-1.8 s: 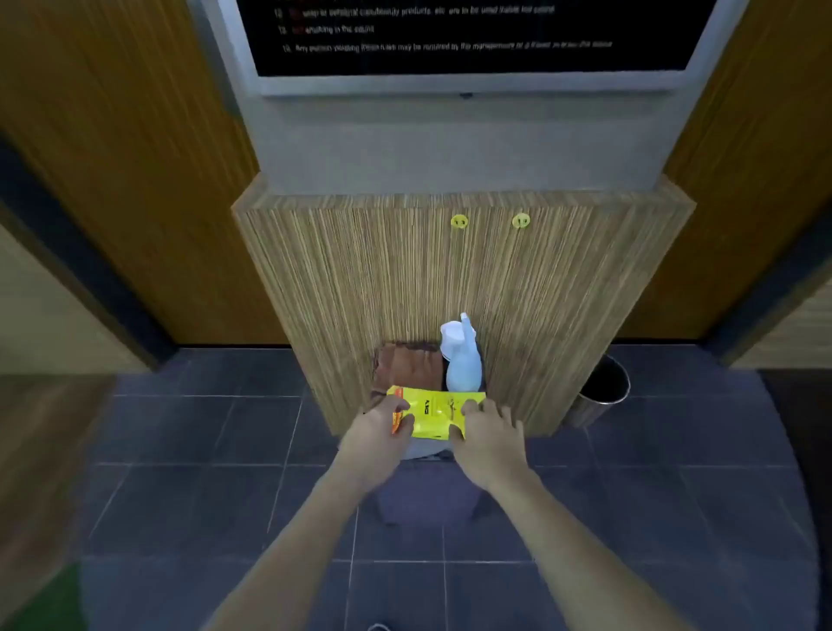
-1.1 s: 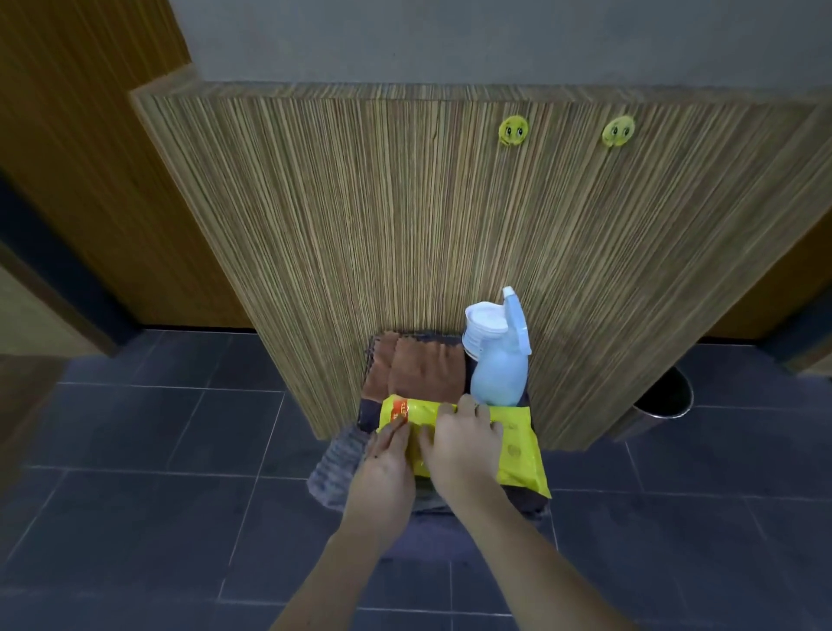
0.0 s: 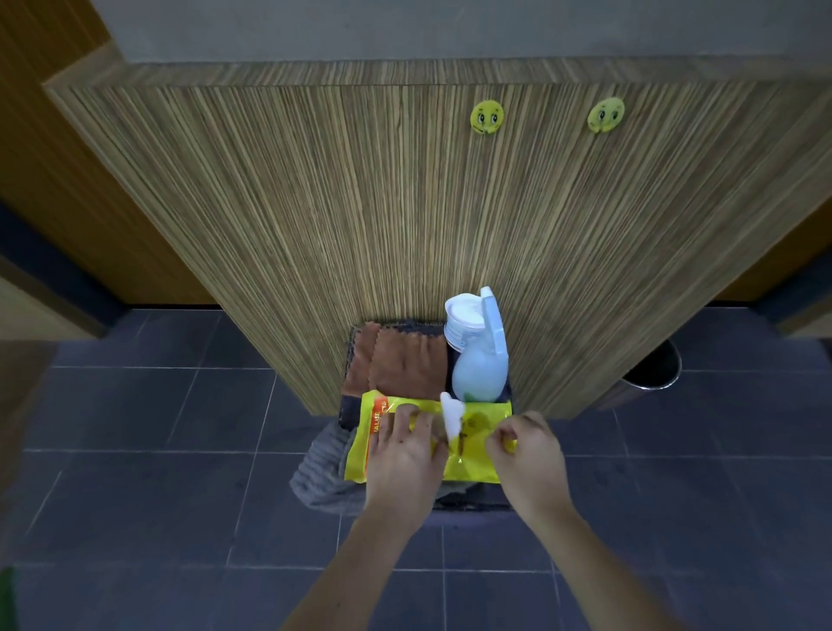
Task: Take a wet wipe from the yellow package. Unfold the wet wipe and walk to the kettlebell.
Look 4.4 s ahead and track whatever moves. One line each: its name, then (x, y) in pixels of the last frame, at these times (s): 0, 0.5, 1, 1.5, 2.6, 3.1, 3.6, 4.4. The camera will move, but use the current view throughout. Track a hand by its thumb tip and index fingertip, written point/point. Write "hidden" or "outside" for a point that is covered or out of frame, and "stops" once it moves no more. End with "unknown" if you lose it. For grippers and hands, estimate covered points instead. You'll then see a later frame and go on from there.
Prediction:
yellow wet wipe package: (432, 440) (428, 439) (452, 440) hidden hidden hidden hidden hidden
white wet wipe: (452, 414) (455, 412) (401, 380) (767, 324) hidden hidden hidden hidden
left hand: (441, 451)/(433, 435) (427, 431)/(429, 436) (396, 400)/(385, 402) (768, 341)/(799, 313) unknown
right hand: (495, 438)/(497, 444) (460, 413)/(465, 429) (402, 456)/(412, 427) unknown

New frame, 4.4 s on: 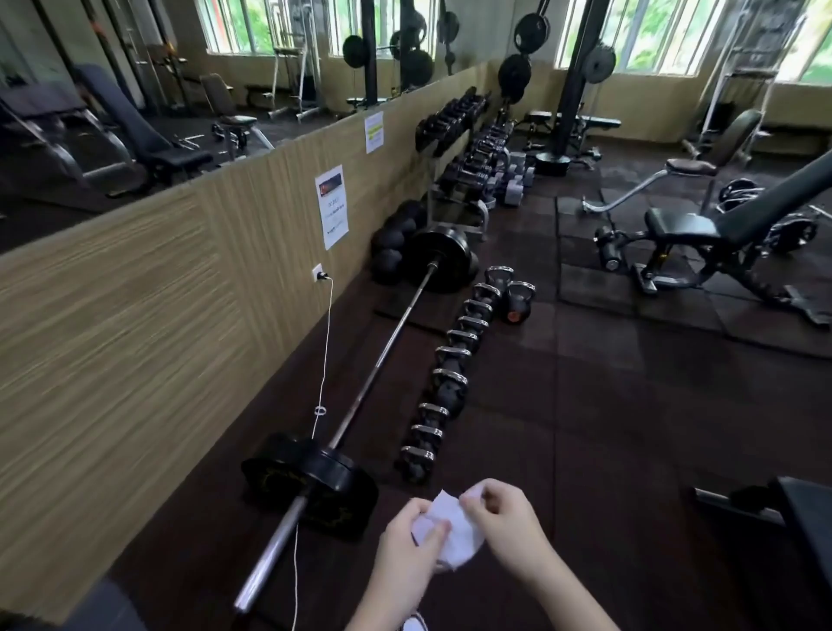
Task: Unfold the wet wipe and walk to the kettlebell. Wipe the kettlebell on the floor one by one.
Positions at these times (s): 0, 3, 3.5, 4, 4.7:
white wet wipe: (449, 528) (412, 444) (437, 460) (404, 443) (423, 436)
left hand: (446, 525)/(443, 526) (407, 446)/(416, 446) (430, 463)/(434, 462) (403, 445)/(405, 442) (420, 440)/(425, 435)
right hand: (466, 505)/(466, 519) (420, 468)/(420, 462) unknown

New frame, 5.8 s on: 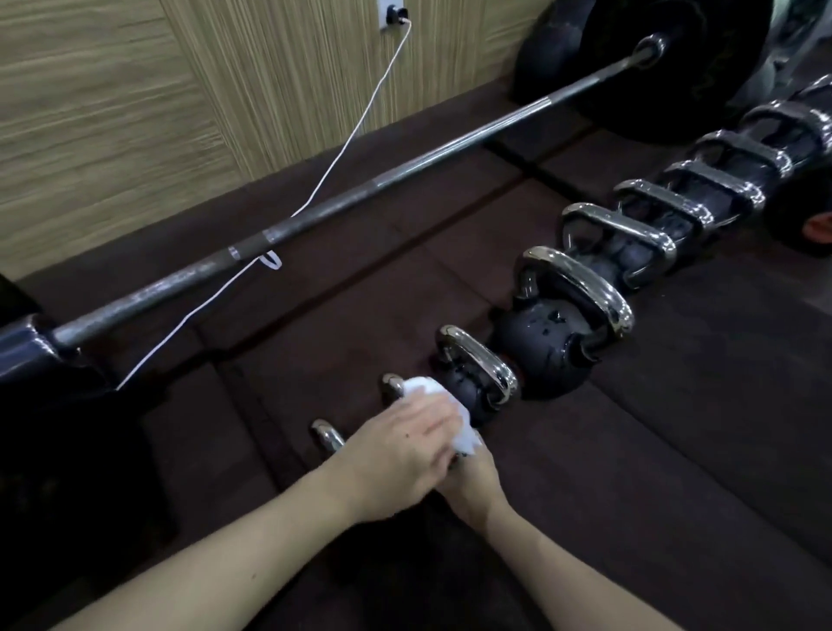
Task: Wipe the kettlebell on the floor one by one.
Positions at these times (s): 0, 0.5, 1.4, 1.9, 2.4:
white wet wipe: (445, 411) (470, 468) (475, 486) (409, 359) (498, 398)
left hand: (440, 445)/(450, 427) (438, 460)/(453, 451) (450, 488)/(453, 468) (395, 361)/(403, 381) (460, 387)/(473, 400)
right hand: (424, 469)/(430, 453) (441, 470)/(438, 450) unknown

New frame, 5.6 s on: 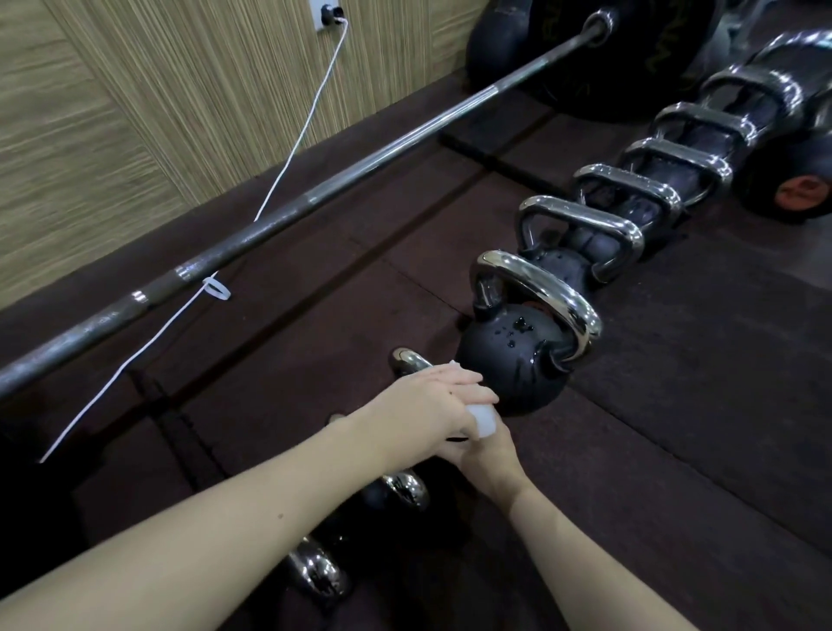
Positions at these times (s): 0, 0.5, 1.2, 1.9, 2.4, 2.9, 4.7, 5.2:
white wet wipe: (480, 418) (381, 324) (468, 275) (587, 306) (599, 332) (498, 250) (517, 199) (630, 234)
left hand: (454, 443)/(470, 433) (354, 336)/(382, 344) (455, 259)/(473, 263) (571, 310)/(580, 296) (591, 323)/(585, 333) (478, 249)/(495, 253) (499, 205)/(496, 213) (620, 227)/(610, 221)
right hand: (425, 451)/(449, 397) (468, 460)/(484, 409) (498, 385)/(548, 332) (502, 381)/(549, 333) (504, 384)/(533, 342) (499, 385)/(549, 328) (597, 327)/(626, 287) (551, 301)/(584, 268)

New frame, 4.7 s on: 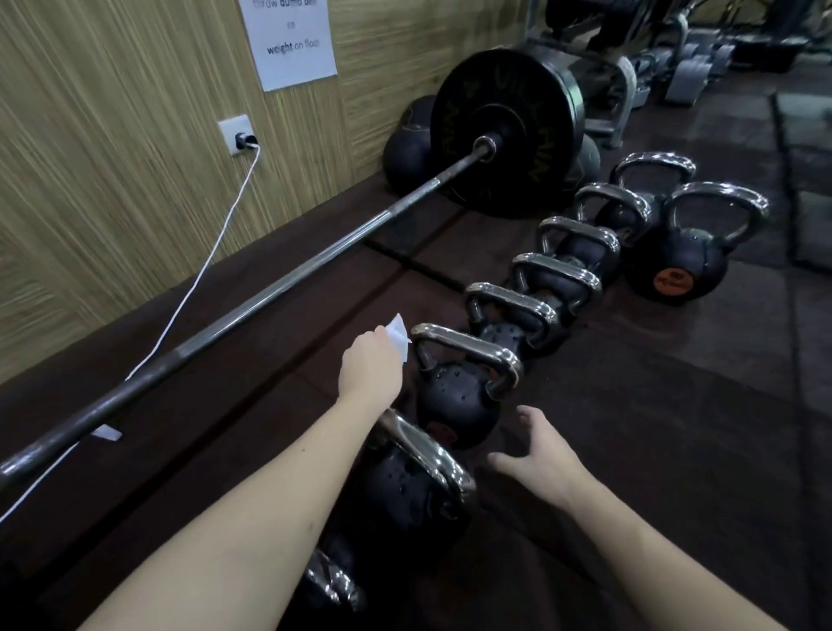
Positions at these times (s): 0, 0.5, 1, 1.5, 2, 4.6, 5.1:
white wet wipe: (395, 338) (508, 360) (522, 383) (449, 342) (469, 347) (483, 279) (537, 317)
left hand: (375, 347)/(378, 351) (495, 357)/(492, 344) (506, 384)/(515, 383) (443, 347)/(445, 331) (459, 355)/(460, 335) (474, 277)/(486, 273) (553, 331)/(549, 337)
right hand: (488, 460)/(517, 406) (448, 426)/(481, 384) (444, 418)/(468, 395) (445, 422)/(483, 384) (451, 435)/(478, 401) (506, 365)/(521, 321) (592, 436)/(585, 406)

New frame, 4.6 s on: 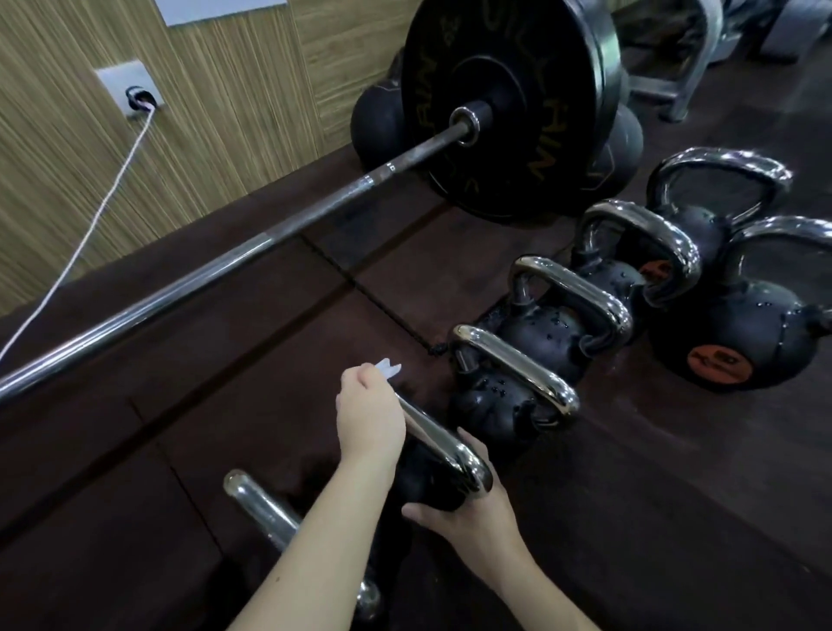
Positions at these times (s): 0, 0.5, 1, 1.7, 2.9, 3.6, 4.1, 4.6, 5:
white wet wipe: (385, 371) (463, 449) (428, 417) (429, 302) (505, 346) (525, 358) (531, 353) (494, 255) (584, 276)
left hand: (367, 369)/(393, 360) (478, 489)/(478, 485) (424, 406)/(430, 421) (410, 288)/(449, 301) (500, 336)/(490, 347) (574, 413)/(569, 409) (526, 341)/(520, 356) (470, 233)/(484, 265) (579, 270)/(576, 288)
right hand: (402, 519)/(454, 427) (537, 619)/(543, 549) (398, 533)/(431, 428) (481, 459)/(521, 394) (479, 443)/(508, 396) (534, 415)/(499, 384) (500, 452)/(538, 376) (604, 451)/(633, 417) (606, 447)/(638, 412)

